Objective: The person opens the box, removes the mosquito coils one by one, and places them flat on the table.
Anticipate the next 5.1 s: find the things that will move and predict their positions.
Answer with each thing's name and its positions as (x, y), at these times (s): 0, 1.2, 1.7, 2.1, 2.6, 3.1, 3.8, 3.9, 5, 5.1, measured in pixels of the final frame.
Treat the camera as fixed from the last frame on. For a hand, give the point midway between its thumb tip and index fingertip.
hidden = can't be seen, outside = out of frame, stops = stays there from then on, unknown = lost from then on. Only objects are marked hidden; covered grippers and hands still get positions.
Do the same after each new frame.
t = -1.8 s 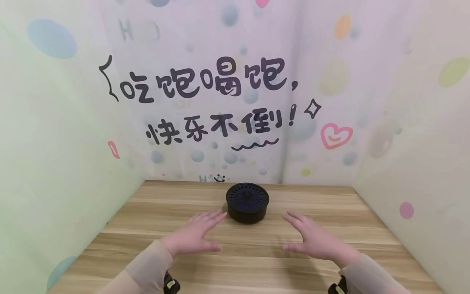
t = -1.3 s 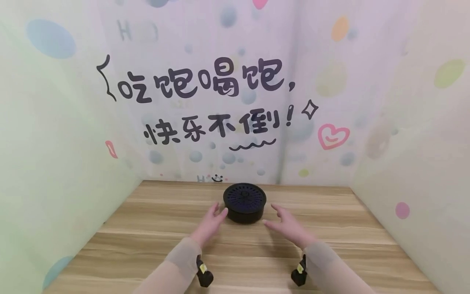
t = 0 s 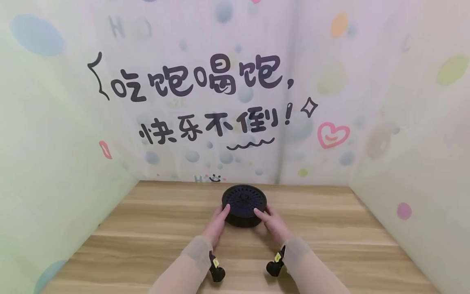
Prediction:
round black coil box: (244, 212) (244, 229) (242, 235) stops
black slotted lid: (244, 199) (244, 216) (242, 222) (242, 224) (243, 224) (242, 224) (242, 217) (239, 215) (193, 215) (192, 216)
right hand: (255, 204) (258, 228) (257, 235) stops

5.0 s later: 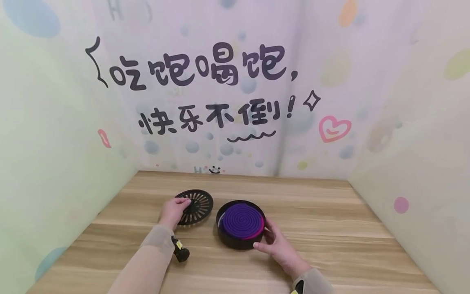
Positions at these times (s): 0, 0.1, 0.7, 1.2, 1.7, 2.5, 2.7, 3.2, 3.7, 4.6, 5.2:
left hand: (190, 200) (189, 201) (189, 205) (190, 198) (214, 209) (223, 220) stops

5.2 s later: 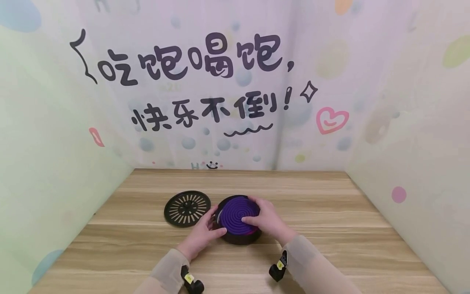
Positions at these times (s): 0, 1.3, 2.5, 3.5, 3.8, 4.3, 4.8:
purple mosquito coil: (240, 215) (242, 214) (243, 212) (265, 182) (269, 185) (271, 192) (269, 193)
right hand: (244, 207) (248, 203) (249, 204) (272, 180) (277, 183) (279, 190) (278, 190)

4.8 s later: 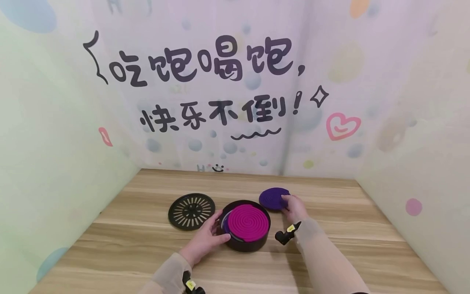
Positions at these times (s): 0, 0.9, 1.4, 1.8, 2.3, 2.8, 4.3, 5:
right hand: (284, 196) (287, 197) (287, 197) (290, 199) (286, 197) (271, 197) (257, 207) (256, 203)

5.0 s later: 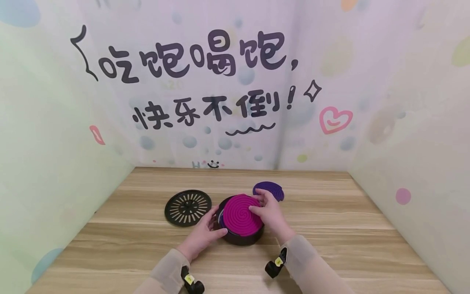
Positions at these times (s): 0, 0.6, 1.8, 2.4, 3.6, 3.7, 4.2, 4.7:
magenta mosquito coil: (243, 215) (243, 214) (242, 213) (243, 209) (273, 190) (276, 189) (290, 189) (301, 195)
right hand: (252, 198) (251, 199) (249, 201) (251, 200) (282, 185) (286, 185) (301, 188) (311, 197)

